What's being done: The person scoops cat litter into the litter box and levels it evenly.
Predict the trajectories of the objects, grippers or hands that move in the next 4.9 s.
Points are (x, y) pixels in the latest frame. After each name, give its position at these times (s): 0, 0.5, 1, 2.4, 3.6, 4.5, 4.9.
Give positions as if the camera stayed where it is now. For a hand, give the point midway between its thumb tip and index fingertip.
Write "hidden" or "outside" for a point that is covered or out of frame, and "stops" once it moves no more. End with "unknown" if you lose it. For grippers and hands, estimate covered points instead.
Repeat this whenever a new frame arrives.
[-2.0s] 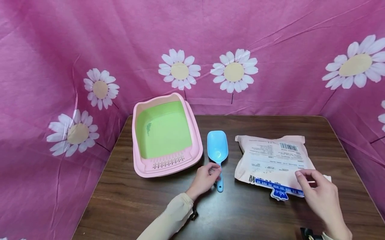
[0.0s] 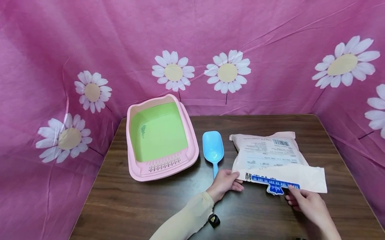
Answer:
blue piano-key bag clip: (275, 184) (271, 178) (271, 176) stops
left hand: (246, 177) (243, 171) (244, 170) (245, 171) (244, 170) stops
right hand: (296, 193) (290, 186) (280, 185) stops

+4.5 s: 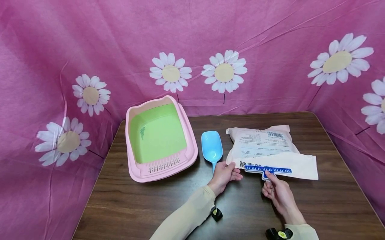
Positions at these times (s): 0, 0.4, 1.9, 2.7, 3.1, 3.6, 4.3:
blue piano-key bag clip: (268, 171) (269, 171) (274, 177) (278, 181) (278, 182) (283, 186) (284, 189)
right hand: (274, 179) (275, 181) (282, 186) (286, 192) (286, 193) (291, 198) (292, 201)

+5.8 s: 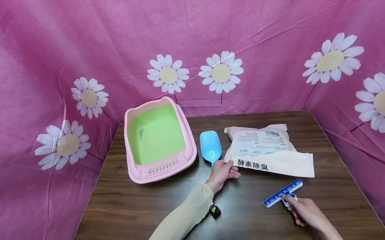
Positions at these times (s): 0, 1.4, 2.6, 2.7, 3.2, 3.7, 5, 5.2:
blue piano-key bag clip: (285, 194) (291, 202) stops
left hand: (239, 164) (237, 163) (233, 164) (232, 164) (231, 164) (229, 160) (237, 162) (237, 163)
right hand: (293, 207) (303, 209) (307, 202) (308, 199) (314, 178) (316, 174) (320, 175) (320, 177)

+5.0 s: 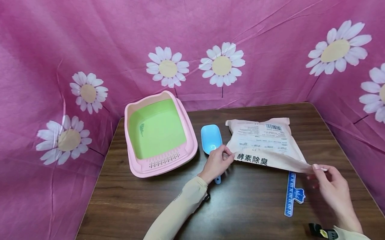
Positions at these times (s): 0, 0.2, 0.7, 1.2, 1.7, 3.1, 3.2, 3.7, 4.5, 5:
left hand: (238, 157) (238, 157) (239, 159) (238, 160) (238, 163) (236, 165) (237, 164) stops
right hand: (322, 170) (322, 172) (322, 174) (319, 174) (317, 175) (295, 177) (295, 177) (299, 177) (290, 176) (294, 181)

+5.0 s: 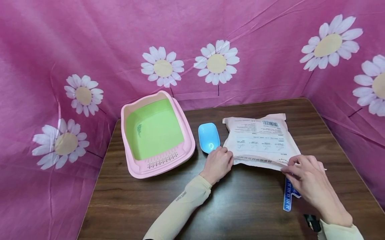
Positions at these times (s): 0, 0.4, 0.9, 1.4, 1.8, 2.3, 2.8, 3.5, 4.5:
pale pink cat litter bag: (260, 141) (260, 141) (260, 142) (261, 142) (262, 142) (264, 143) (265, 143) (265, 146) (262, 146)
left hand: (236, 159) (236, 157) (240, 158) (246, 155) (248, 151) (249, 145) (248, 140) (250, 139) (239, 144)
right hand: (290, 176) (291, 177) (290, 177) (291, 177) (290, 176) (289, 177) (291, 179) (293, 179) (307, 155)

